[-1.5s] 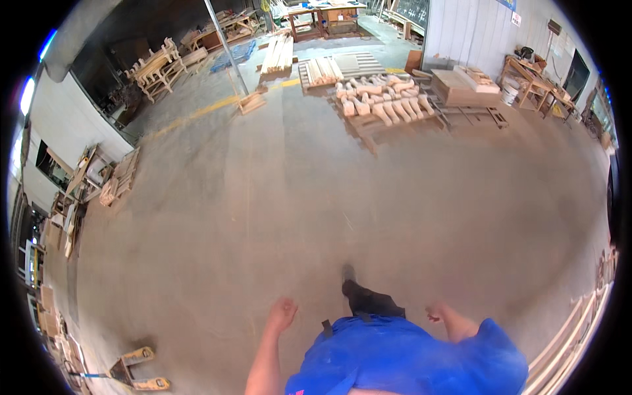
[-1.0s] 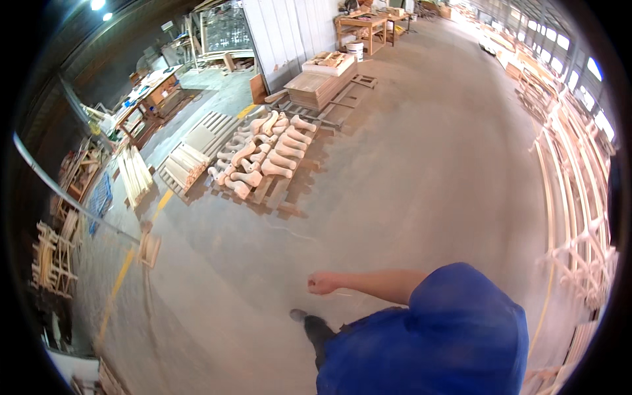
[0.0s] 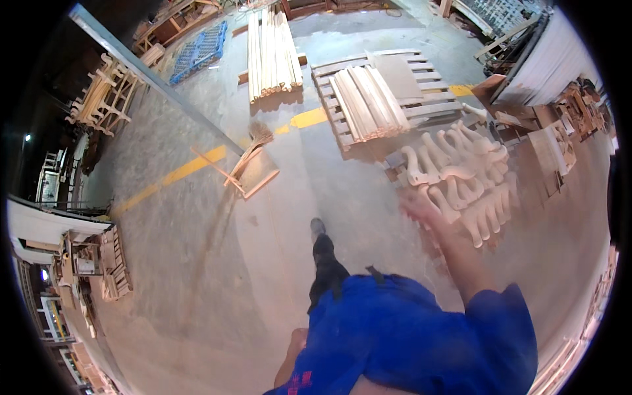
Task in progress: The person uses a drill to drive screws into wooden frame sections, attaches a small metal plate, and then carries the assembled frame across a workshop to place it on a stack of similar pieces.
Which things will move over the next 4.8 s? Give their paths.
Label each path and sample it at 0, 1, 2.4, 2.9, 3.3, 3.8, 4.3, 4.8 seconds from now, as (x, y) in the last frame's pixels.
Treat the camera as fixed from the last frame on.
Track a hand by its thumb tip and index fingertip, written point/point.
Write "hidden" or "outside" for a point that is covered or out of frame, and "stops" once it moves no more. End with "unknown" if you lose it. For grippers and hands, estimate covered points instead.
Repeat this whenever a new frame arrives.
left hand: (310, 326)/(313, 328) (271, 92)/(270, 98) (334, 4)/(333, 7) outside outside outside outside outside
right hand: (404, 203)/(405, 210) (340, 24)/(340, 29) outside outside outside outside outside outside

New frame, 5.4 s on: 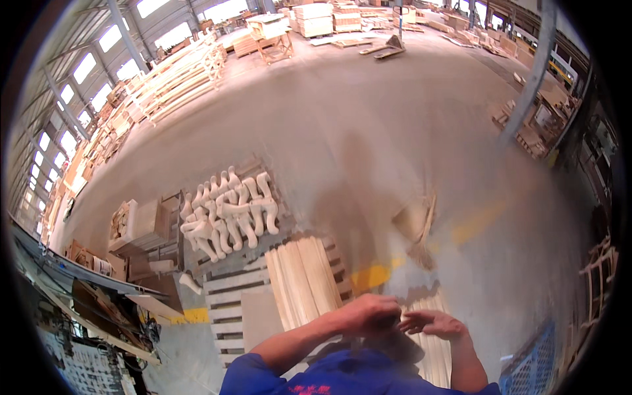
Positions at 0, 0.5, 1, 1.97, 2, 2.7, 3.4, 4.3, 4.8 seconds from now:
teal cordless drill: hidden hidden (349, 44) (320, 16) (320, 16) (312, 9) (308, 11) (302, 10) (297, 12)
left hand: (394, 326)/(396, 315) (392, 171)/(393, 162) (362, 93)/(359, 86) (329, 40)/(328, 38) (329, 39)/(327, 36) (315, 27)/(313, 24) (304, 24)/(303, 25) (290, 27)/(286, 29) (278, 31)/(274, 32)
right hand: (419, 330)/(406, 317) (382, 182)/(376, 180) (363, 101)/(362, 102) (336, 43)/(332, 43) (336, 42)/(332, 42) (321, 27)/(319, 27) (317, 21)/(317, 21) (309, 16)/(309, 17) (304, 17)/(303, 18)

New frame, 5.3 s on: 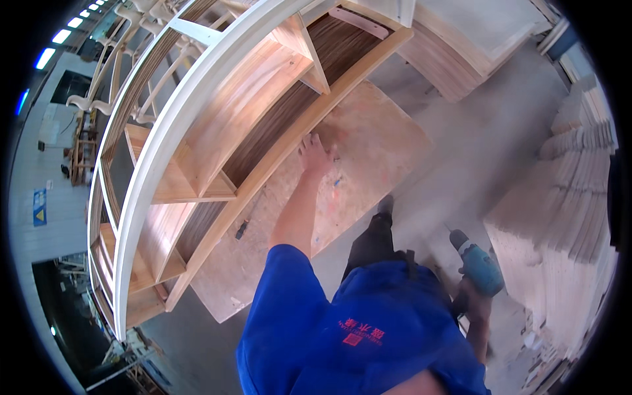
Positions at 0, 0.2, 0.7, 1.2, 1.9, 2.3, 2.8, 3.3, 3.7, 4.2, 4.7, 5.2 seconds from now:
teal cordless drill: (479, 268) (492, 226) (496, 158) (497, 146) (480, 154) (481, 155) (483, 161) (492, 156) (476, 154) (461, 149) (466, 147) (475, 147)
handful of screws: (333, 158) (329, 158) (328, 175) (327, 169) (321, 161) (317, 161) (310, 160) (301, 160) (316, 178) (308, 174) (299, 181) (289, 190)
left hand: (335, 149)/(317, 136) (331, 150)/(312, 141) (319, 159)/(312, 156) (353, 177)/(333, 161) (334, 158)/(325, 160) (330, 160)/(325, 157) (319, 160)/(311, 158) (295, 152)/(299, 154) (295, 183)/(300, 188) (318, 175)/(309, 176) (324, 173)/(318, 165) (287, 185)/(286, 183)
right hand: (467, 283)/(470, 269) (483, 243)/(482, 228) (496, 176)/(491, 166) (500, 164)/(494, 153) (483, 173)/(478, 163) (486, 176)/(480, 161) (487, 184)/(481, 166) (493, 175)/(486, 163) (482, 172)/(472, 161) (467, 167)/(462, 159) (476, 167)/(470, 157) (480, 165)/(470, 152)

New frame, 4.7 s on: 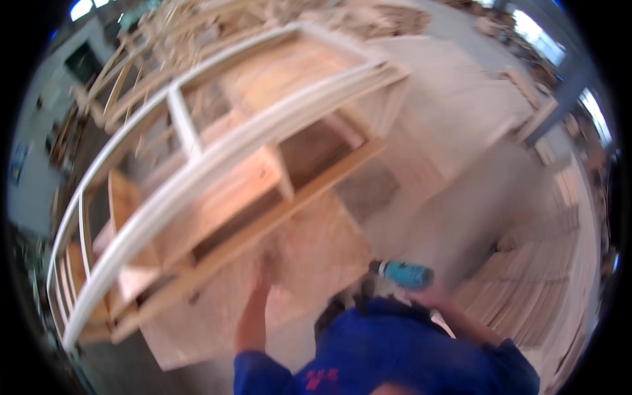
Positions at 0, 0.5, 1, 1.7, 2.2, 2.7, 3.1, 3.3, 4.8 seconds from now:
teal cordless drill: (406, 275) (415, 274) (404, 272) (451, 222) (495, 168) (482, 134) (479, 87) (469, 65) (389, 5)
handful of screws: (257, 273) (246, 280) hidden hidden (433, 155) (431, 109) (415, 71) (408, 62) (390, 59)
screw with blue sleeve: hidden hidden hidden hidden (418, 144) (418, 98) (404, 66) (394, 58) (373, 63)
left hand: (282, 264)/(278, 255) (246, 274)/(245, 271) (266, 277)/(264, 276) (287, 259)/(287, 260) (419, 146)/(420, 144) (419, 100)/(417, 99) (406, 69)/(407, 67) (396, 61)/(402, 59) (374, 61)/(380, 52)
right hand: (411, 292)/(408, 283) (416, 290)/(410, 278) (406, 288)/(399, 279) (453, 239)/(446, 228) (492, 185)/(484, 164) (477, 150)/(469, 130) (474, 99)/(466, 78) (470, 78)/(457, 53) (413, 9)/(389, 3)

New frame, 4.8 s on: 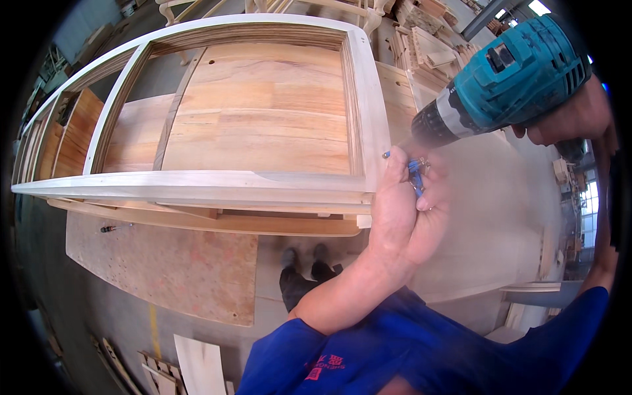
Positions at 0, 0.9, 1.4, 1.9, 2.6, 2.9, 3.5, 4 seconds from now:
teal cordless drill: (509, 81) (492, 70) (523, 69) (506, 52) (486, 41) (484, 40) outside outside
handful of screws: (417, 176) (373, 232) (320, 152) (324, 83) (328, 26) (329, 7) hidden hidden
small metal screw: hidden (344, 197) (351, 100) (354, 24) (359, 8) (362, 14) (374, 32) (362, 37)
left hand: (395, 148)/(417, 144) (364, 196)/(382, 204) (324, 101)/(336, 102) (346, 20)/(348, 28) outside/(354, 10) (361, 9)/(359, 20) (370, 35)/(370, 35) (365, 43)/(364, 43)
right hand: (545, 134)/(512, 78) (529, 112)/(496, 59) (539, 115)/(519, 62) (509, 90)/(493, 61) (489, 70)/(475, 47) (489, 68)/(473, 49) (465, 22)/(456, 20) (442, 5)/(443, 5)

